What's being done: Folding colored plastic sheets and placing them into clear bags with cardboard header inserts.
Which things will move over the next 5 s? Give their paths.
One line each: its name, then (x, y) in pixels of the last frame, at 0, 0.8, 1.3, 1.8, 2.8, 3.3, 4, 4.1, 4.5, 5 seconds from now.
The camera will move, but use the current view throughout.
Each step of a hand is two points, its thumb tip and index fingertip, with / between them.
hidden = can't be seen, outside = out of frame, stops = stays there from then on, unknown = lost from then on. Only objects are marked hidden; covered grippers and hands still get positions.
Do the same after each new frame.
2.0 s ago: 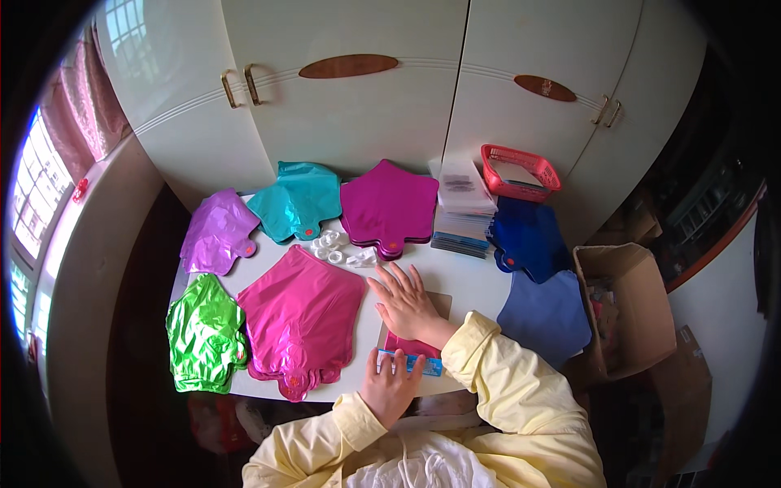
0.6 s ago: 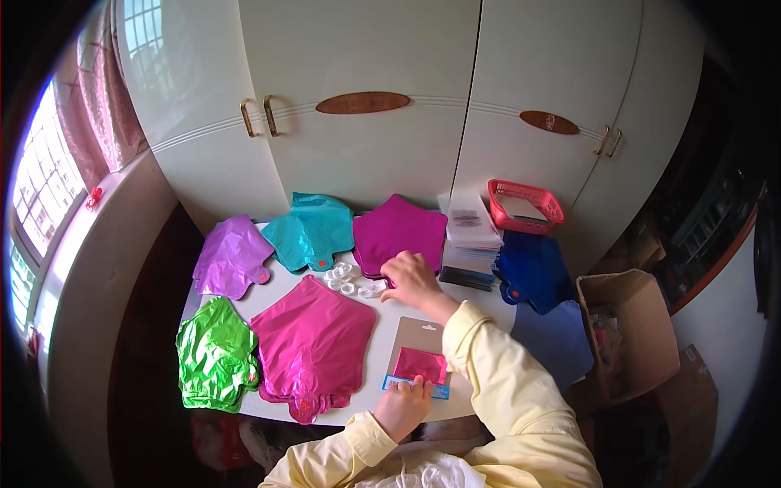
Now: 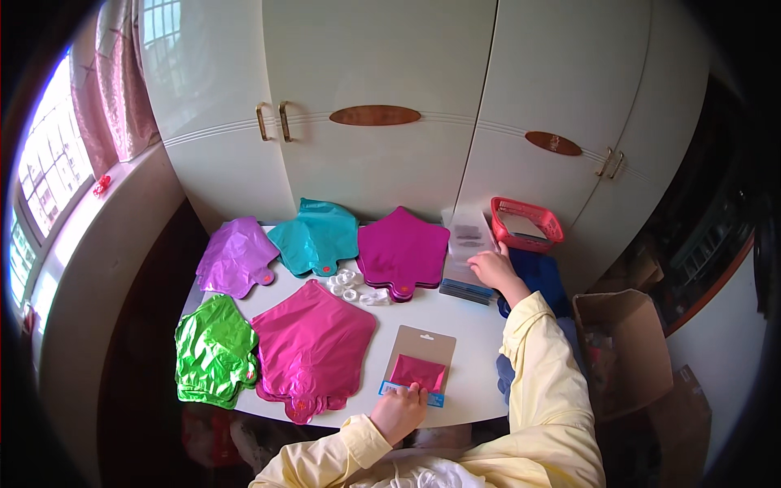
brown cardboard insert with blue strip: (419, 365) (418, 364) (407, 363) (410, 383) (427, 389) (428, 377) (431, 373) (431, 373) (433, 368) (437, 358)
folded pink foil sheet: (419, 373) (416, 372) (405, 371) (407, 392) (424, 399) (425, 387) (429, 381) (429, 381) (427, 375) (435, 365)
clear plastic bag with printed text: (469, 235) (468, 245) (468, 327) (464, 327) (451, 332) (446, 336) (449, 337) (449, 335) (445, 336) (441, 345)
left hand: (414, 404)/(419, 390) (414, 403)/(417, 388) (405, 400)/(413, 386) (399, 421)/(410, 410) (411, 426)/(423, 416) (415, 415)/(425, 404) (421, 409)/(429, 398) (421, 409)/(429, 398) (421, 404)/(428, 396) (422, 394)/(438, 379)
right hand: (473, 269)/(472, 262) (478, 264)/(486, 265) (450, 363)/(460, 355) (459, 363)/(458, 354) (442, 362)/(443, 360) (436, 371)/(438, 368) (434, 360)/(438, 363) (433, 361)/(437, 363) (435, 364)/(438, 366) (475, 363)/(488, 344)

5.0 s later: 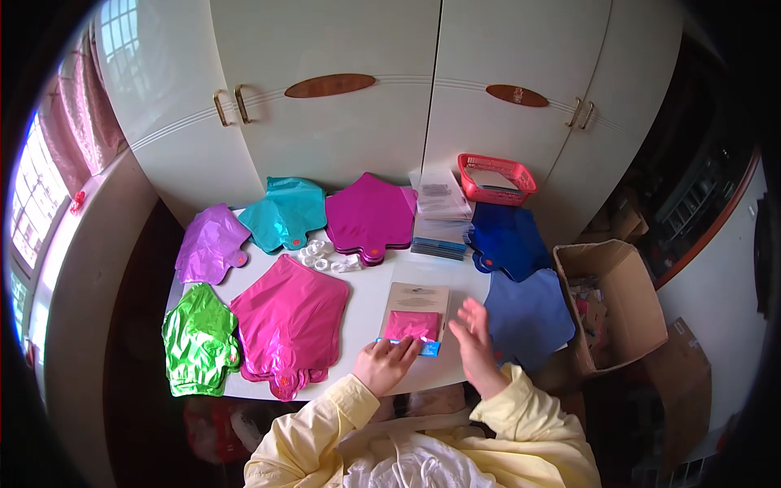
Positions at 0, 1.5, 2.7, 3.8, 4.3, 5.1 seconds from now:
brown cardboard insert with blue strip: (414, 318) (411, 322) (403, 319) (401, 360) (407, 363) (407, 366)
folded pink foil sheet: (412, 326) (412, 338) (405, 335) (395, 375) (403, 379) (402, 380)
clear plastic bag with printed text: (416, 305) (412, 313) (403, 317) (401, 360) (407, 360) (407, 364)
left hand: (403, 357)/(417, 341) (380, 358)/(384, 361) (397, 364)/(389, 359) (375, 400)/(376, 405) (387, 407)/(385, 401) (382, 406)/(381, 403)
right hand: (453, 320)/(465, 300) (435, 361)/(425, 360) (424, 360)/(420, 357) (441, 328)/(452, 310) (449, 325)/(448, 312) (449, 328)/(451, 318)

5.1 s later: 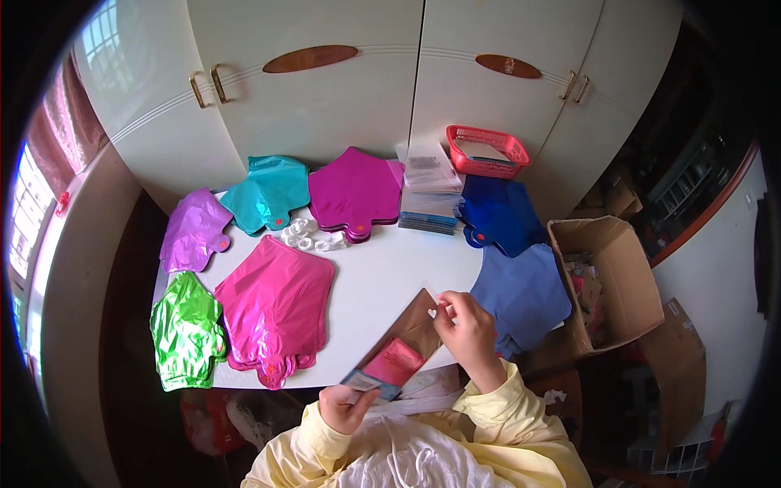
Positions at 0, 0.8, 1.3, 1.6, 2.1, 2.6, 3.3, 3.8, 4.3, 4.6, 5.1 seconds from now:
brown cardboard insert with blue strip: (398, 349) (391, 358) (384, 360) (384, 369) (393, 376) (395, 370) (393, 374) (390, 378) (390, 372) (387, 369) (381, 346)
folded pink foil sheet: (393, 364) (375, 368) (368, 371) (369, 381) (377, 385) (379, 378) (378, 382) (375, 385) (375, 381) (372, 377) (374, 356)
clear plastic bag with printed text: (398, 346) (391, 358) (384, 360) (384, 369) (393, 376) (395, 370) (393, 374) (390, 378) (390, 372) (387, 369) (381, 346)
left hand: (373, 391)/(373, 388) (349, 383)/(351, 380) (343, 386)/(343, 384) (341, 392)/(340, 393) (348, 394)/(348, 395) (350, 390)/(348, 392) (349, 392)/(348, 391) (348, 392)/(345, 392) (348, 391)/(347, 391) (345, 389)/(344, 389) (348, 377)/(343, 382)
right hand: (441, 307)/(443, 297) (450, 343)/(433, 346) (444, 349)/(437, 353) (439, 363)/(437, 363) (460, 371)/(422, 366) (452, 349)/(421, 348) (449, 359)/(426, 358) (453, 362)/(418, 362) (451, 349)/(433, 355) (453, 349)/(438, 344) (431, 325)/(430, 318)

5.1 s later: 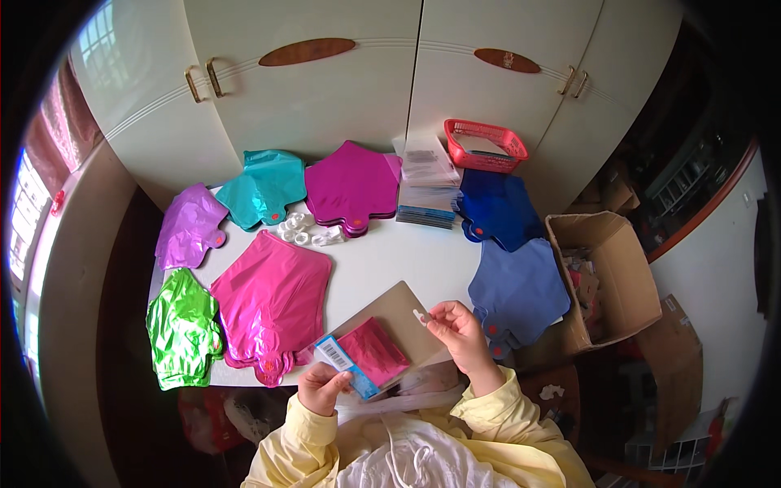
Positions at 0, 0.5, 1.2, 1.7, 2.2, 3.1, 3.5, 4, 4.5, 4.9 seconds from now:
brown cardboard insert with blue strip: (379, 342) (384, 324) (384, 322) (374, 303) stops
folded pink foil sheet: (372, 351) (383, 330) (382, 329) (377, 311) stops
clear plastic bag with printed text: (379, 342) (384, 324) (384, 322) (374, 306) stops
thin clear plastic straw: hidden hidden hidden hidden hidden hidden hidden hidden (412, 351) (405, 371)
left hand: (347, 374)/(341, 379) (361, 365)/(367, 351) (360, 363)/(370, 352) (379, 347)/(384, 335) (378, 346)/(384, 335) (378, 347)/(385, 336) (381, 344)/(384, 333) (379, 338)/(379, 328) (372, 345)/(372, 336) (370, 345)/(373, 339)
right hand: (429, 320)/(429, 313) (411, 306)/(409, 298) (419, 329)/(407, 323) (460, 239)/(454, 237) (449, 203)/(439, 188) (436, 188)/(441, 186) (438, 207)/(439, 205) (440, 200)/(440, 199) (433, 374)/(426, 371) (415, 387)/(407, 382)

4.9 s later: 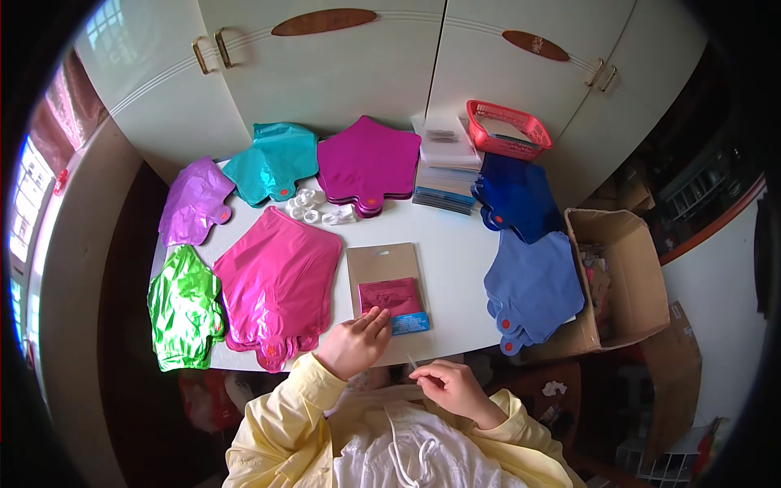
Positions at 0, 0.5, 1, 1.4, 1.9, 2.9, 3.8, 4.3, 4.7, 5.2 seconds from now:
brown cardboard insert with blue strip: (387, 288) (387, 288) (387, 288) (387, 288) (387, 288) (388, 290) (387, 292) (386, 293) (386, 294) (383, 312)
folded pink foil sheet: (389, 298) (389, 298) (389, 298) (389, 298) (389, 298) (389, 299) (387, 299) (387, 301) (387, 302) (385, 319)
clear plastic bag with printed text: (387, 290) (387, 290) (387, 290) (387, 290) (387, 290) (388, 293) (387, 294) (386, 296) (386, 296) (383, 315)
thin clear plastic straw: (412, 362) (405, 366) (406, 365) (410, 357) (425, 333) (420, 295) (419, 286) (417, 284) (418, 285) (415, 303)
left hand: (378, 332)/(382, 326) (380, 334)/(382, 327) (375, 331)/(378, 328) (380, 337)/(380, 330) (381, 336)/(391, 322) (381, 336)/(403, 317) (386, 340)/(400, 325) (424, 348)/(419, 344) (418, 351)/(418, 347) (320, 369)/(310, 365)
right hand: (422, 379)/(415, 374) (416, 374)/(409, 368) (412, 378)/(405, 370) (416, 362)/(413, 351) (421, 373)/(422, 340) (428, 337)/(420, 312) (428, 329)/(415, 317) (433, 328)/(416, 318) (431, 336)/(415, 320) (431, 355)/(416, 337)

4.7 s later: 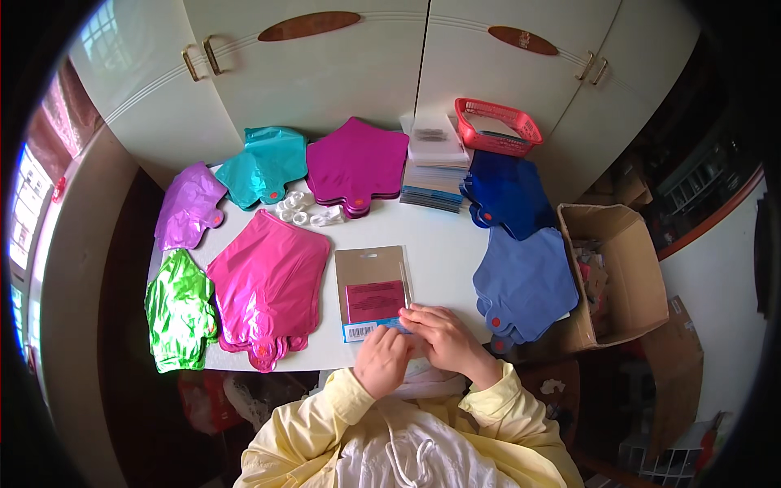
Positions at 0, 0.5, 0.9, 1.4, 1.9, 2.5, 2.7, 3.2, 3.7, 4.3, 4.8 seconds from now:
brown cardboard insert with blue strip: (373, 293) (371, 311) (372, 310) (372, 310) (370, 298) (369, 323) (370, 341) (365, 369) (379, 358) (610, 256) hidden
folded pink foil sheet: (376, 301) (374, 319) (375, 319) (374, 318) (375, 317) (377, 344) (376, 361) (370, 384) (381, 374) (610, 258) hidden
clear plastic bag with printed text: (373, 295) (371, 314) (372, 313) (372, 310) (370, 298) (369, 323) (370, 341) (365, 369) (379, 358) (610, 256) hidden
thin clear plastic straw: (406, 284) (403, 301) (404, 301) (404, 300) hidden hidden hidden hidden hidden hidden hidden
left hand: (407, 350)/(407, 346) (309, 368)/(299, 364) (346, 365)/(343, 361) (347, 353)/(340, 351) (365, 351)/(345, 347) (360, 372)/(358, 357) (354, 388)/(354, 374) (343, 413)/(345, 404) (344, 397)/(345, 404) (344, 367)/(359, 371) (306, 393)/(313, 392)
right hand: (421, 335)/(403, 319) (421, 354)/(405, 336) (416, 358)/(410, 339) (410, 343)/(411, 327) (406, 339)/(417, 307) (416, 359)/(411, 364) (421, 378)/(412, 382) (410, 415)/(404, 402) (417, 402)/(416, 398) (615, 273)/(610, 275) (581, 299)/(588, 281)

